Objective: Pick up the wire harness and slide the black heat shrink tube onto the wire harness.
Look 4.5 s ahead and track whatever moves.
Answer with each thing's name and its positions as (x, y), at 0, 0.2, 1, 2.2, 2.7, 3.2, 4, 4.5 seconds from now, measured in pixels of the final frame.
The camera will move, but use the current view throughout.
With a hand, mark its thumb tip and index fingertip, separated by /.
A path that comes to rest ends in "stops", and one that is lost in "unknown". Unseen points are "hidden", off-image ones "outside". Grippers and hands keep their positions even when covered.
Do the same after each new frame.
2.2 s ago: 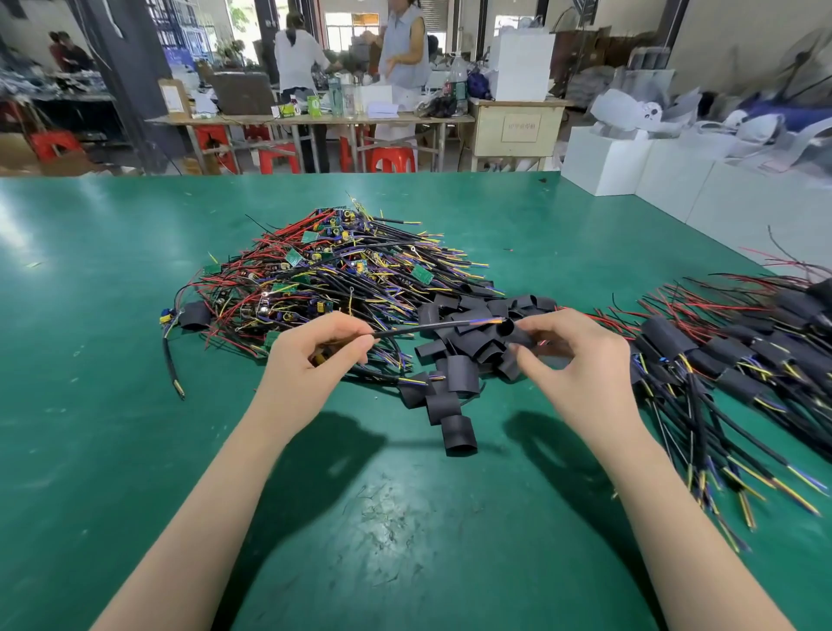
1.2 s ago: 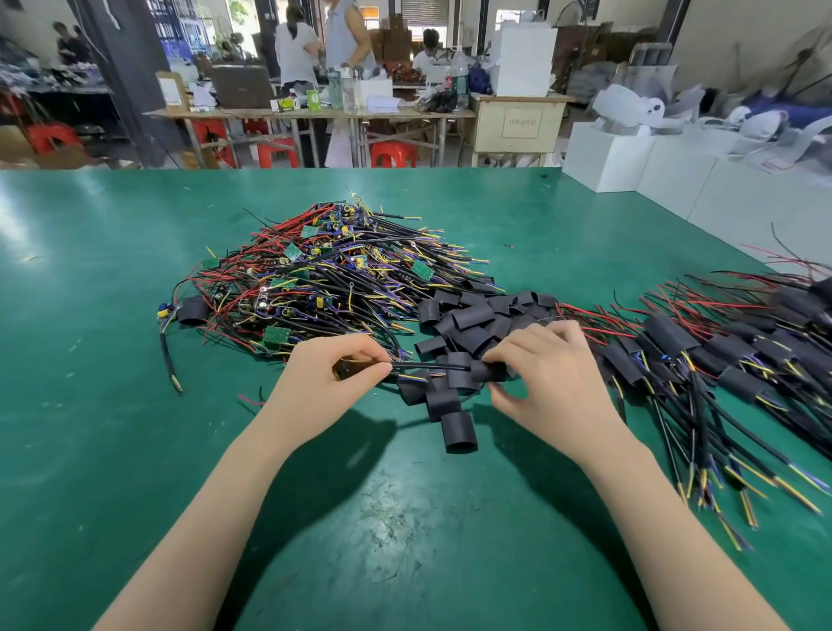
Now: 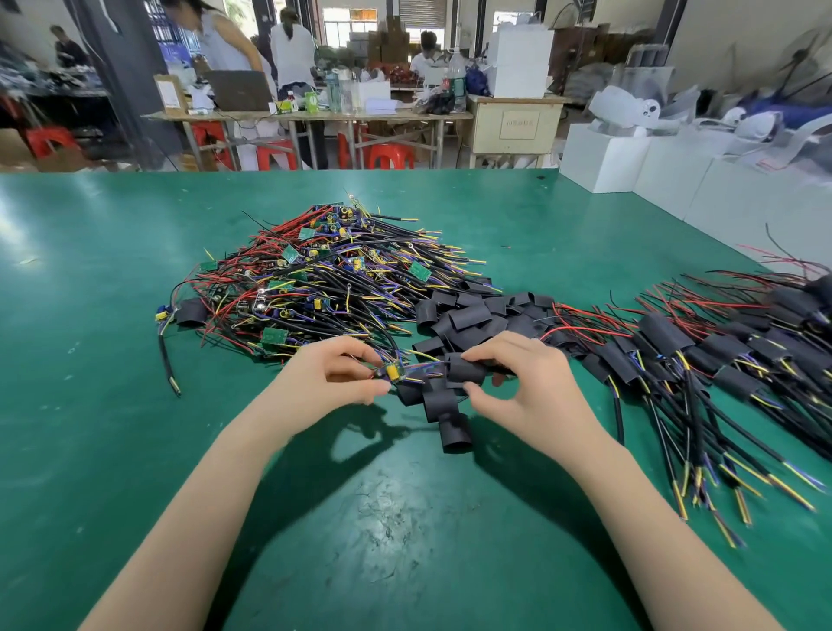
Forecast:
black wire harness with circuit board: (397, 372) (413, 380) (431, 385) (429, 400) (429, 402) (433, 397) (427, 387) (433, 379)
black heat shrink tube: (467, 368) (449, 379) (445, 384) (435, 400) (435, 402) (440, 397) (430, 387) (436, 375)
left hand: (387, 389)/(377, 368) (401, 390)/(397, 378) (406, 390)/(412, 378) (402, 396)/(406, 391) (406, 399)/(415, 394) (414, 398)/(416, 391) (401, 390)/(401, 382) (419, 396)/(410, 384)
right hand: (470, 386)/(465, 362) (454, 395)/(447, 369) (446, 403)/(433, 368) (424, 419)/(417, 391) (422, 421)/(419, 394) (429, 413)/(422, 385) (435, 408)/(439, 378) (452, 371)/(443, 373)

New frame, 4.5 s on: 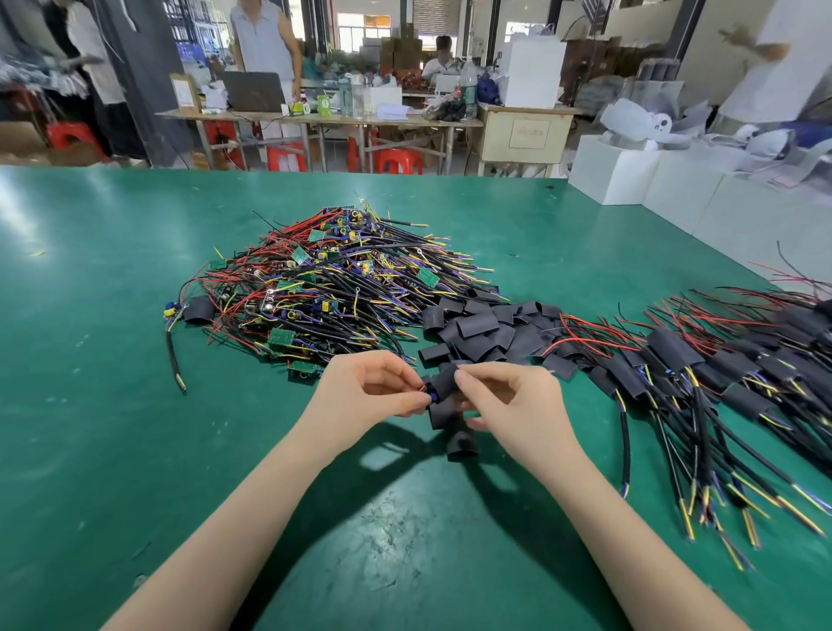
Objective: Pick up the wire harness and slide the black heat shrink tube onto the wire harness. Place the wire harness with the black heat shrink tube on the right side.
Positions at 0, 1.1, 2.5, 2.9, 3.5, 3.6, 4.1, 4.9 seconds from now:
black wire harness with circuit board: (441, 386) (440, 389) (673, 360) (677, 363) (683, 367) stops
black heat shrink tube: (445, 383) (441, 390) (665, 348) (670, 350) (679, 354) stops
black heat shrink tube: (462, 444) (462, 444) (462, 444) (462, 444) (473, 425) (477, 421) (492, 405) (499, 392)
left hand: (425, 402)/(417, 391) (425, 401)/(421, 389) (373, 354)/(382, 344) (334, 345)/(343, 330) (294, 350)/(298, 332) (296, 350)/(294, 327) (283, 353)/(285, 334) (309, 340)/(305, 343)
right hand: (459, 379)/(451, 380) (462, 388)/(453, 378) (671, 353)/(693, 347) (636, 327)/(662, 308) (450, 432)/(467, 408) (457, 427)/(475, 395) (476, 411)/(487, 400) (482, 391)/(494, 389)

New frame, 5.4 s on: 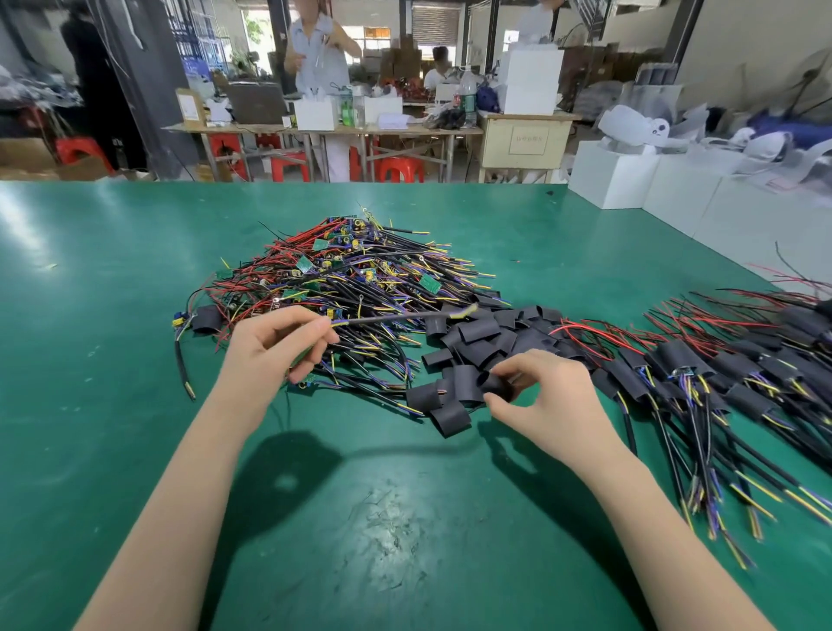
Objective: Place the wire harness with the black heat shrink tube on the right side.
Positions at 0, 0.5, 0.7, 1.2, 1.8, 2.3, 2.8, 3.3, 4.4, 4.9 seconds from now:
black wire harness with circuit board: (306, 333) (322, 347) (320, 346) (312, 340) (365, 377) (424, 410) (433, 405) (438, 397) (440, 406) (445, 409)
black heat shrink tube: (498, 386) (495, 369) (498, 366) (496, 367) (476, 395) (482, 387) (459, 409) (460, 400) (449, 408) (448, 409)
left hand: (327, 321)/(334, 340) (348, 335)/(350, 360) (345, 332)/(346, 356) (330, 327)/(337, 351) (393, 370)/(391, 387) (434, 419)/(436, 398) (430, 414)/(430, 395) (422, 404)/(422, 378) (419, 411)/(415, 401) (423, 414)/(421, 401)
right hand: (491, 402)/(491, 385) (497, 385)/(487, 354) (498, 383)/(489, 353) (496, 383)/(487, 352) (472, 409)/(476, 388) (480, 404)/(474, 381) (460, 426)/(450, 403) (464, 420)/(451, 396) (451, 426)/(440, 397) (448, 428)/(437, 403)

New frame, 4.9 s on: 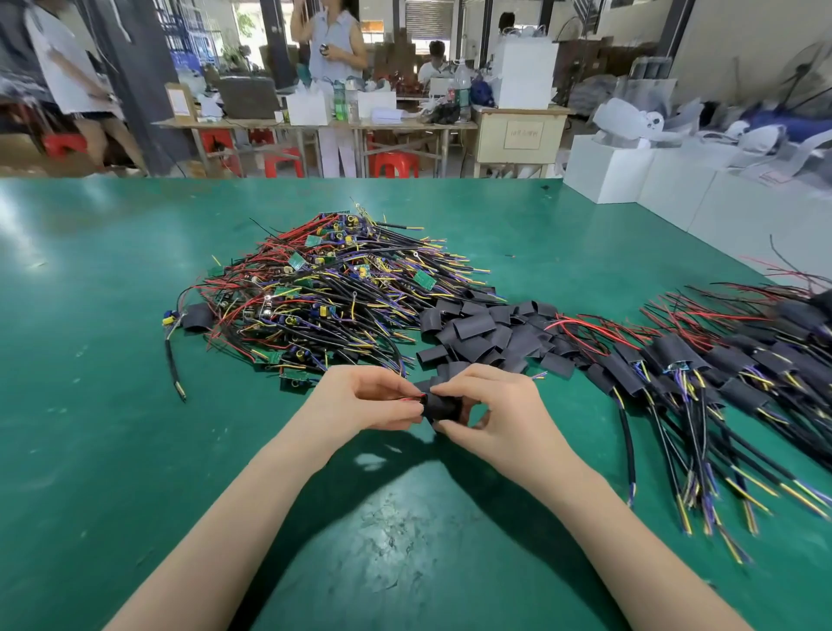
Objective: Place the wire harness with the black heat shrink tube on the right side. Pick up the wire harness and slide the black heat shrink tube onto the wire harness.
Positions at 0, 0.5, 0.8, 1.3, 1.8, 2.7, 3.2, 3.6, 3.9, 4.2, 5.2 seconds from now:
black wire harness with circuit board: (439, 407) (439, 409) (485, 348) (639, 364) (647, 367) stops
black heat shrink tube: (442, 407) (442, 409) (483, 348) (632, 356) (640, 358) stops
black wire harness with circuit board: hidden hidden hidden hidden hidden (290, 350) (275, 346) (209, 326) (302, 353) (323, 371) (353, 385)
black heat shrink tube: (446, 416) (446, 416) (446, 416) (446, 416) (443, 417) (447, 432) (451, 431) (456, 419) (471, 411) (473, 410) (487, 376)
left hand: (418, 411)/(416, 399) (416, 410)/(415, 403) (390, 364)/(392, 350) (361, 355)/(367, 348) (287, 364)/(301, 339) (304, 360)/(305, 347) (283, 351)/(292, 343) (223, 287)/(224, 276) (344, 329)/(357, 313) (363, 352)/(376, 343) (387, 375)/(407, 373)
right hand: (442, 426)/(431, 401) (441, 424)/(432, 399) (502, 358)/(499, 331) (616, 355)/(632, 324) (450, 426)/(436, 400) (442, 446)/(439, 409) (444, 442)/(444, 414) (451, 427)/(457, 409) (465, 419)/(472, 399) (460, 422)/(465, 390) (485, 392)/(479, 363)

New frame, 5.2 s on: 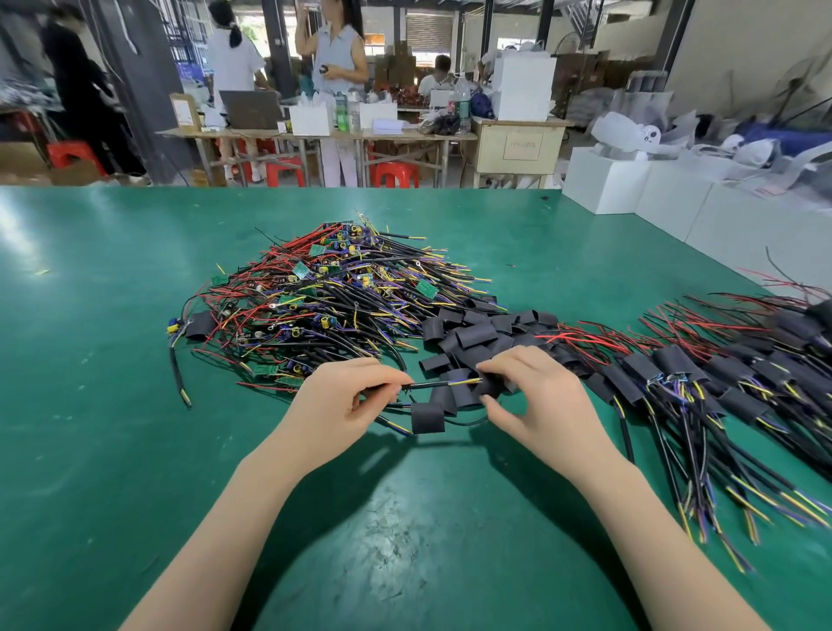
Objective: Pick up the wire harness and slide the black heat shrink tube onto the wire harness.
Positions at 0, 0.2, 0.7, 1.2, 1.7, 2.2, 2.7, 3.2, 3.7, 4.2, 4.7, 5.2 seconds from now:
black wire harness with circuit board: (358, 393) (355, 392) (372, 407) (382, 418) (385, 432) (407, 399) (427, 404) (427, 403) (427, 398) stops
black heat shrink tube: (490, 385) (490, 381) (466, 404) (476, 404) (475, 414) (457, 409) (456, 404) (454, 401) (455, 400) (456, 401) (461, 404) (459, 408)
left hand: (392, 383)/(411, 382) (386, 383)/(407, 381) (408, 402)/(425, 383) (364, 435)/(371, 387) (392, 451)/(396, 430) (406, 412)/(410, 397) (417, 404)/(423, 394) (417, 401)/(419, 382) (419, 406)/(419, 385) stops
right hand: (489, 400)/(482, 372) (492, 399)/(484, 369) (474, 424)/(466, 403) (480, 424)/(471, 406) (475, 433)/(466, 414) (452, 427)/(444, 401) (453, 418)/(443, 390) (453, 415)/(443, 386) (452, 414)/(445, 385) (446, 422)/(451, 391) (455, 422)/(453, 402) (453, 424)/(447, 400)

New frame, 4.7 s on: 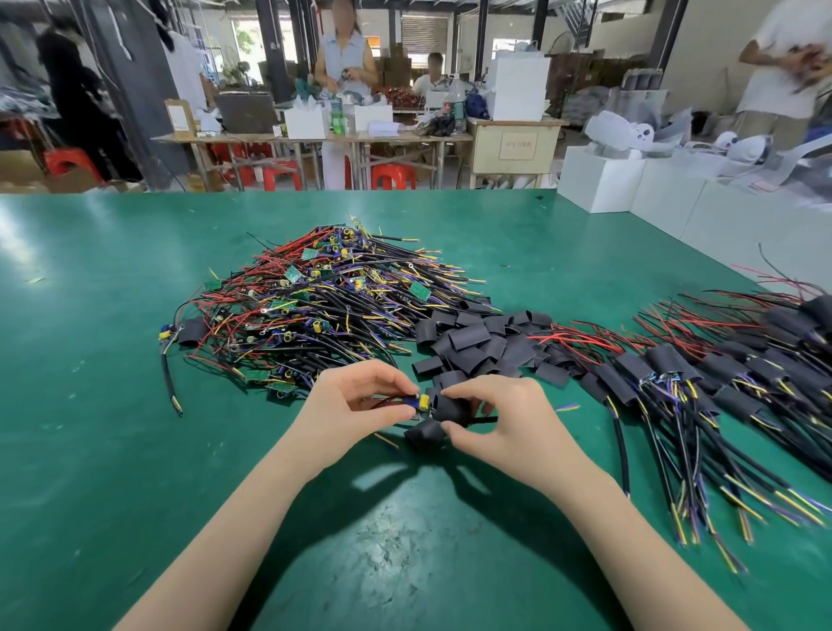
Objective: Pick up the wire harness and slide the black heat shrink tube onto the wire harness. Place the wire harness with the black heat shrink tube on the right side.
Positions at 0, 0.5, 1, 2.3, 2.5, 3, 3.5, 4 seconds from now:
black wire harness with circuit board: (422, 403) (422, 403) (421, 405) (422, 416) (424, 413) (440, 406) (655, 356) (662, 368)
black heat shrink tube: (451, 407) (449, 411) (443, 412) (435, 425) (438, 419) (442, 406) (650, 348) (656, 356)
left hand: (413, 412)/(413, 393) (412, 412)/(414, 392) (410, 415)/(412, 393) (414, 424)/(413, 396) (413, 418)/(410, 399) (402, 397)/(410, 383) (343, 368)/(357, 359) (299, 384)/(312, 363)
right hand: (446, 425)/(444, 405) (444, 428)/(438, 403) (442, 430)/(436, 402) (425, 447)/(430, 416) (425, 437)/(431, 411) (430, 418)/(431, 397) (638, 350)/(662, 335) (459, 404)/(459, 381)

